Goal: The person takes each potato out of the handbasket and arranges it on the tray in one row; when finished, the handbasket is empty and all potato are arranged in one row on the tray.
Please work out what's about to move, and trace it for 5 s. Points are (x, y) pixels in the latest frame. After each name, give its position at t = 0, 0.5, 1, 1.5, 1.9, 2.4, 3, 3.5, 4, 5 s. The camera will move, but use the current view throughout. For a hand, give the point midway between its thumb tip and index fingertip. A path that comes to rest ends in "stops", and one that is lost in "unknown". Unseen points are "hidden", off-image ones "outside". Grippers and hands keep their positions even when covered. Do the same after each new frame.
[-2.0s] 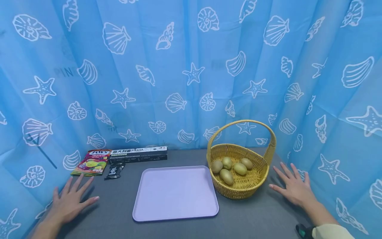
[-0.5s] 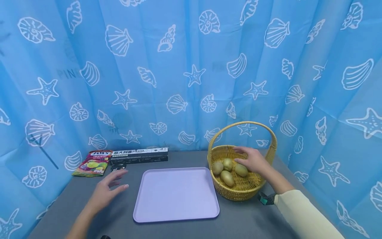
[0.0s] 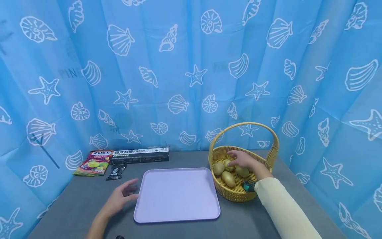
yellow-brown potato: (229, 166) (229, 164) (228, 161) (220, 166) (201, 174) (170, 186) (148, 191) (148, 192) (150, 191) (144, 193)
right hand: (231, 159) (229, 164) (229, 160) (222, 166) (203, 175) (172, 187) (151, 192) (150, 192) (151, 192) (157, 187)

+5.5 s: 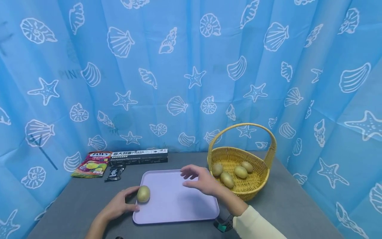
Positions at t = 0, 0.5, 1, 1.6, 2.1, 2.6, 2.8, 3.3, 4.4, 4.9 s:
yellow-brown potato: (217, 169) (217, 169) (217, 169) (216, 170) (218, 165) (221, 162) (217, 165) (192, 178) (159, 193) (156, 193)
right hand: (185, 178) (222, 164) (223, 161) (219, 170) (219, 164) (222, 161) (218, 164) (193, 178) (158, 191) (154, 191)

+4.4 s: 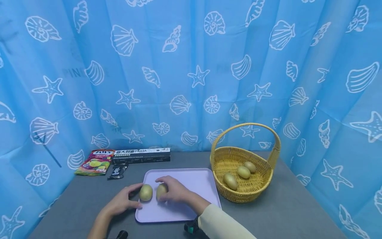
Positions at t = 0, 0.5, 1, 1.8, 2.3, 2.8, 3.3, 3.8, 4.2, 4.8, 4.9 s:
right hand: (160, 190) (156, 190) (157, 189) (158, 190) (169, 183) (201, 174) (223, 168) (225, 180) (230, 183) (230, 177) (229, 175)

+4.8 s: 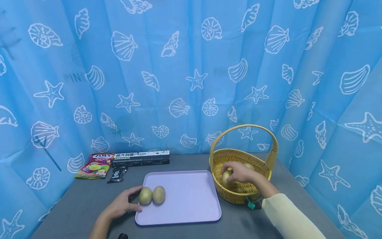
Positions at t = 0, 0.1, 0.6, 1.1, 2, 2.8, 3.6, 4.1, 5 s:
yellow-brown potato: (227, 178) (227, 177) (221, 172) (192, 189) (174, 195) stops
right hand: (229, 178) (228, 176) (221, 172) (192, 191) (174, 195) (177, 189) (222, 166) (236, 169) (239, 177)

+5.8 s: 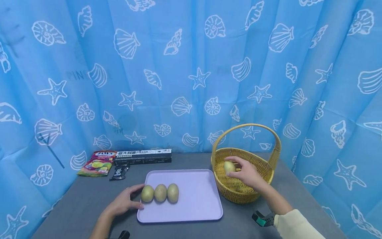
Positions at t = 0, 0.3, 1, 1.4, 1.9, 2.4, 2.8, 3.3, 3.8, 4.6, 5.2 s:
yellow-brown potato: (230, 167) (218, 172) (188, 190) (184, 192) stops
yellow-brown potato: (251, 168) (251, 168) (251, 168) (251, 168) (251, 168) (251, 168) (251, 168) (251, 168) (249, 168) (240, 167) (222, 172)
right hand: (229, 167) (218, 171) (189, 188) (184, 190) (191, 180) (215, 164) (230, 160) (243, 163) (245, 167) (240, 169) (222, 172)

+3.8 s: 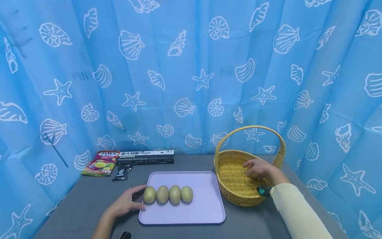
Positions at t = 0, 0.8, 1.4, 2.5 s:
yellow-brown potato: (253, 172) (243, 170) (224, 175) (198, 194)
right hand: (249, 171) (244, 172) (225, 175) (200, 192)

